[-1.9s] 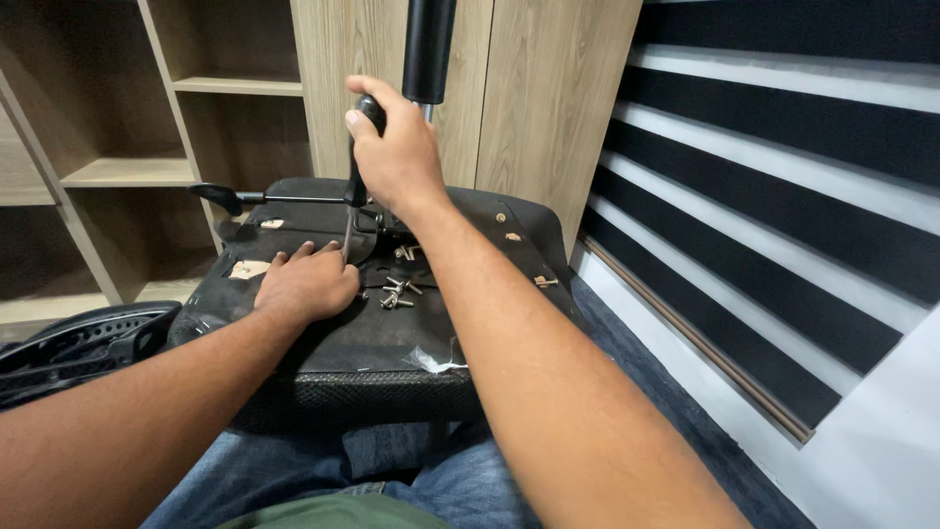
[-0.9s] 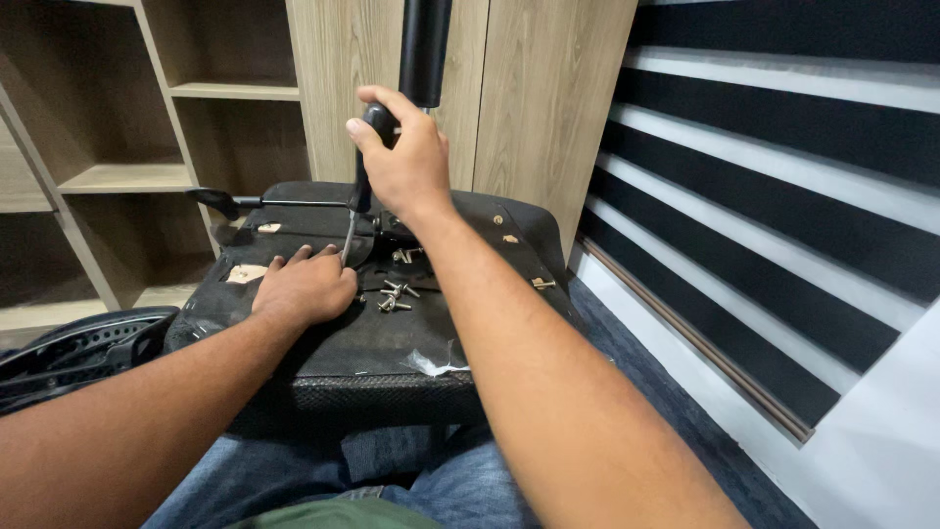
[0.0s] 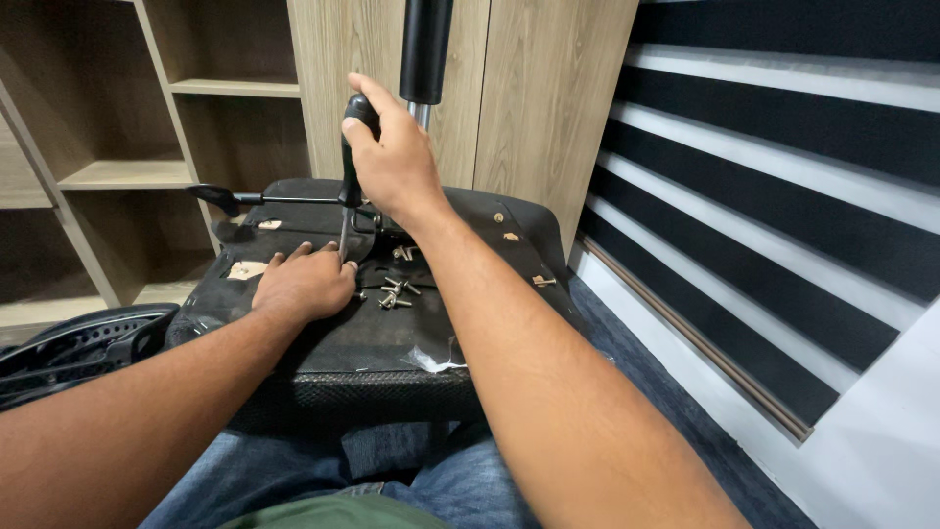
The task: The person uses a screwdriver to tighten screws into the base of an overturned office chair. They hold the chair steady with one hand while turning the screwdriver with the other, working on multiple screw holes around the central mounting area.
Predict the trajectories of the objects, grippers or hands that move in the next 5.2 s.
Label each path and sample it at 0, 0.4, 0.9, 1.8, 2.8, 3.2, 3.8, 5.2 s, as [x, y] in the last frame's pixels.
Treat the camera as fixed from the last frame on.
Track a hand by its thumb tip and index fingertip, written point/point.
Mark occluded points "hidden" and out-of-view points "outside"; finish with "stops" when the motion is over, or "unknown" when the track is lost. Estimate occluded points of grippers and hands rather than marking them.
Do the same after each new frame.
black-handled screwdriver: [351, 182] [353, 181] [359, 182] [359, 181] [362, 184] [360, 183] [368, 189] [372, 187]
right hand: [346, 118]/[352, 70] [346, 113]/[353, 65] [358, 126]/[366, 79] [360, 118]/[365, 76] [359, 136]/[380, 97] [353, 130]/[369, 86] [370, 142]/[386, 103] [369, 139]/[389, 102]

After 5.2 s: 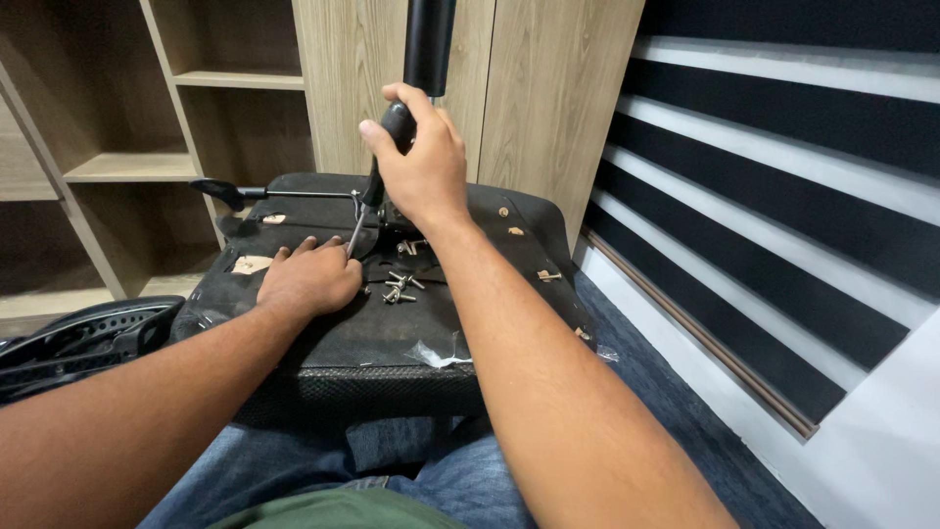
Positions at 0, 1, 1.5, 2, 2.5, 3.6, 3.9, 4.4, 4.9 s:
black-handled screwdriver: [374, 184] [362, 181] stops
right hand: [372, 135]/[393, 98] [360, 113]/[373, 85] [359, 112]/[364, 82] [359, 97]/[365, 68] [355, 110]/[362, 82] [362, 123]/[372, 77] [350, 139]/[360, 96] [355, 125]/[368, 92] [350, 134]/[358, 81]

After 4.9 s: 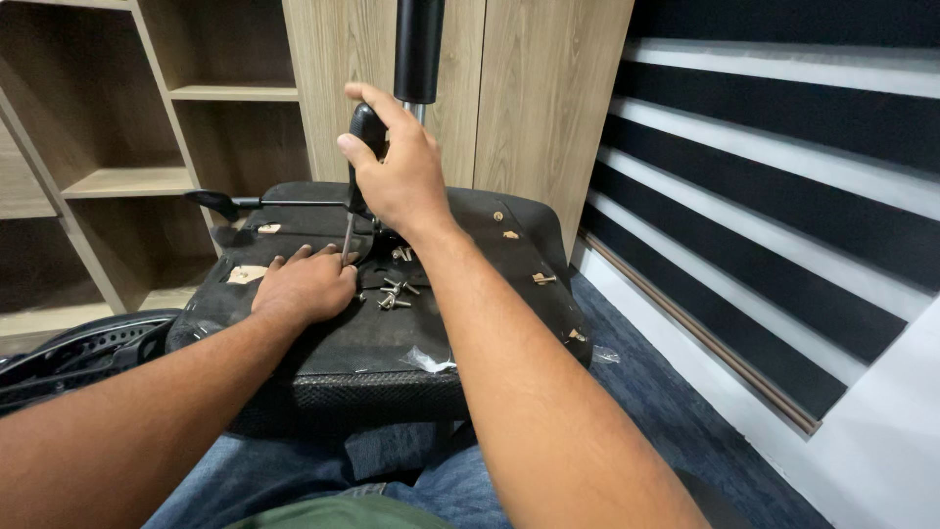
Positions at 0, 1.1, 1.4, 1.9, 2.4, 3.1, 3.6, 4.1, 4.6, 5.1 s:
black-handled screwdriver: [355, 191] [352, 194] [357, 193] [456, 216] [519, 276] [606, 359] [585, 299] [568, 296] [518, 276] [522, 275]
black office chair seat with gas lift: [383, 287] [383, 287] [383, 287] [382, 290] [391, 297] [403, 297] [407, 294] [414, 287] [403, 296] [403, 296]
long silver screw: [546, 279] [546, 279] [546, 279] [546, 279] [546, 279] [546, 279] [546, 279] [549, 301] [496, 301] [485, 303]
left hand: [345, 270]/[348, 253] [343, 273]/[350, 253] [343, 275]/[350, 255] [357, 278]/[354, 257] [369, 287]/[355, 267] [353, 273]/[342, 277] [350, 269]/[343, 275] [347, 291]/[354, 277] [338, 328]/[367, 294] [368, 342]/[385, 313]
right hand: [342, 142]/[349, 90] [331, 145]/[346, 94] [346, 147]/[366, 80] [492, 153]/[521, 144] [546, 263]/[581, 260] [558, 302]/[558, 305] [553, 296]/[579, 299] [549, 293]/[570, 299] [495, 290]/[511, 285] [498, 286]/[512, 297]

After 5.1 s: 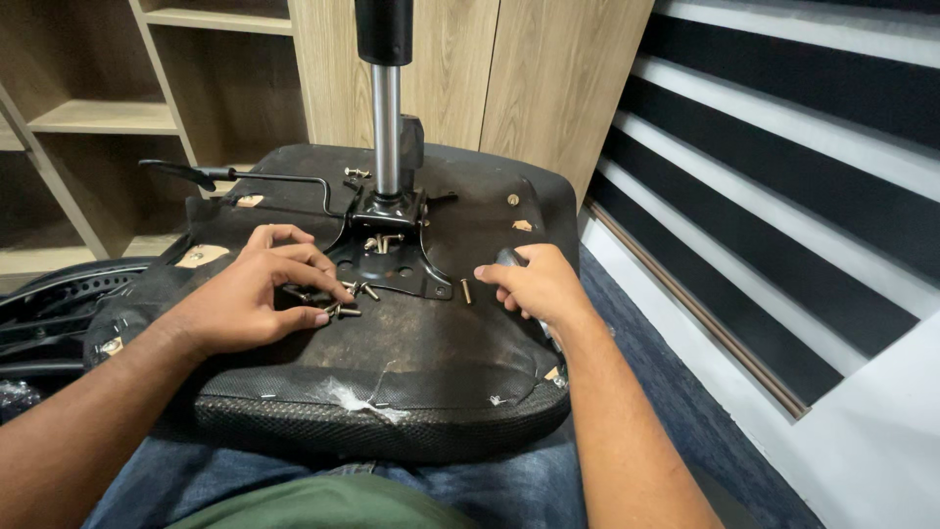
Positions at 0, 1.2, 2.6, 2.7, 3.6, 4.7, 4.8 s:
black-handled screwdriver: [510, 262] [445, 235] [475, 238] [477, 238] [500, 248] [549, 243] [538, 208]
silver screw: [347, 312] [385, 245] [408, 231] [410, 231] [446, 289] stops
left hand: [329, 331]/[350, 298] [385, 220]/[405, 229] [400, 216]/[417, 219] [404, 217]/[423, 219] [435, 287]/[436, 271] [449, 299]/[452, 277] [448, 298]/[451, 277]
right hand: [481, 272]/[497, 285] [394, 242]/[403, 221] [413, 240]/[417, 223] [416, 238]/[420, 222] [466, 257]/[472, 244] [502, 152]/[504, 136] [525, 112]/[525, 93]

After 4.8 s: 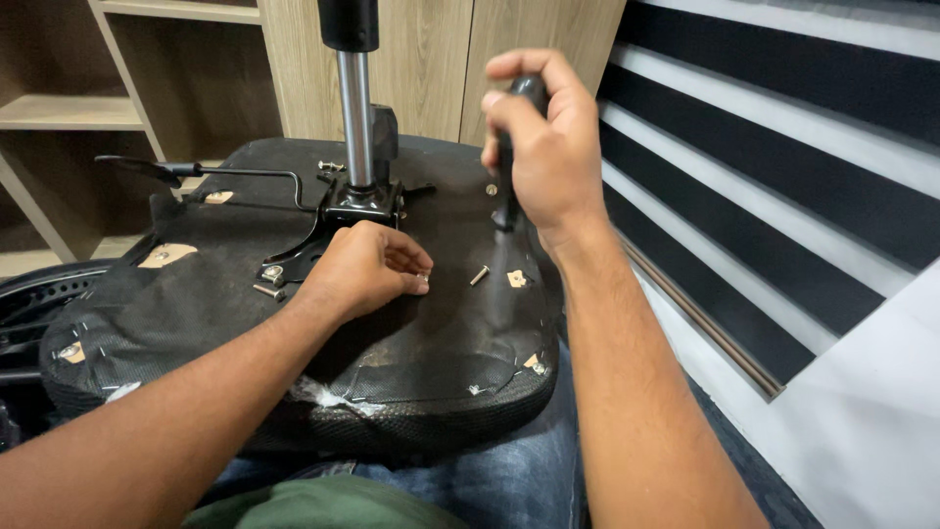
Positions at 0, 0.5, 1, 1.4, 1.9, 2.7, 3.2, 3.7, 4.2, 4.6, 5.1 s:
black-handled screwdriver: [508, 194] [468, 167] [462, 172] [451, 174] [447, 169] [458, 175] [459, 179] [458, 171] [474, 168] [473, 168] [463, 168]
left hand: [422, 289]/[424, 267] [421, 288]/[420, 266] [422, 289]/[419, 268] [424, 288]/[417, 267] [424, 286]/[416, 267] [438, 272]/[428, 255] [435, 269]/[429, 253] [432, 271]/[428, 256] [429, 275]/[429, 261] [438, 272]/[430, 258] [430, 274]/[428, 256]
right hand: [491, 96]/[491, 77] [477, 83]/[492, 58] [466, 94]/[478, 64] [443, 90]/[465, 52] [441, 113]/[453, 44] [459, 111]/[472, 59] [444, 131]/[473, 64] [458, 107]/[486, 55] [477, 95]/[499, 48] [474, 113]/[499, 49] [460, 113]/[484, 60]

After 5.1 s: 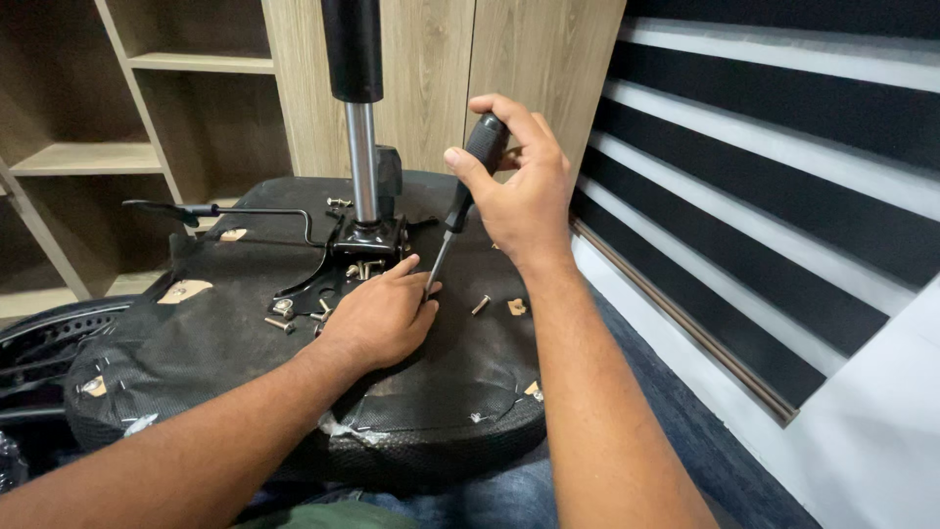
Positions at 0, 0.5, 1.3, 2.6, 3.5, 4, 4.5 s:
right hand: [454, 159]/[475, 111] [450, 154]/[473, 113] [458, 148]/[462, 93] [453, 144]/[471, 105] [439, 149]/[454, 105] [452, 146]/[471, 110] [458, 143]/[464, 96]

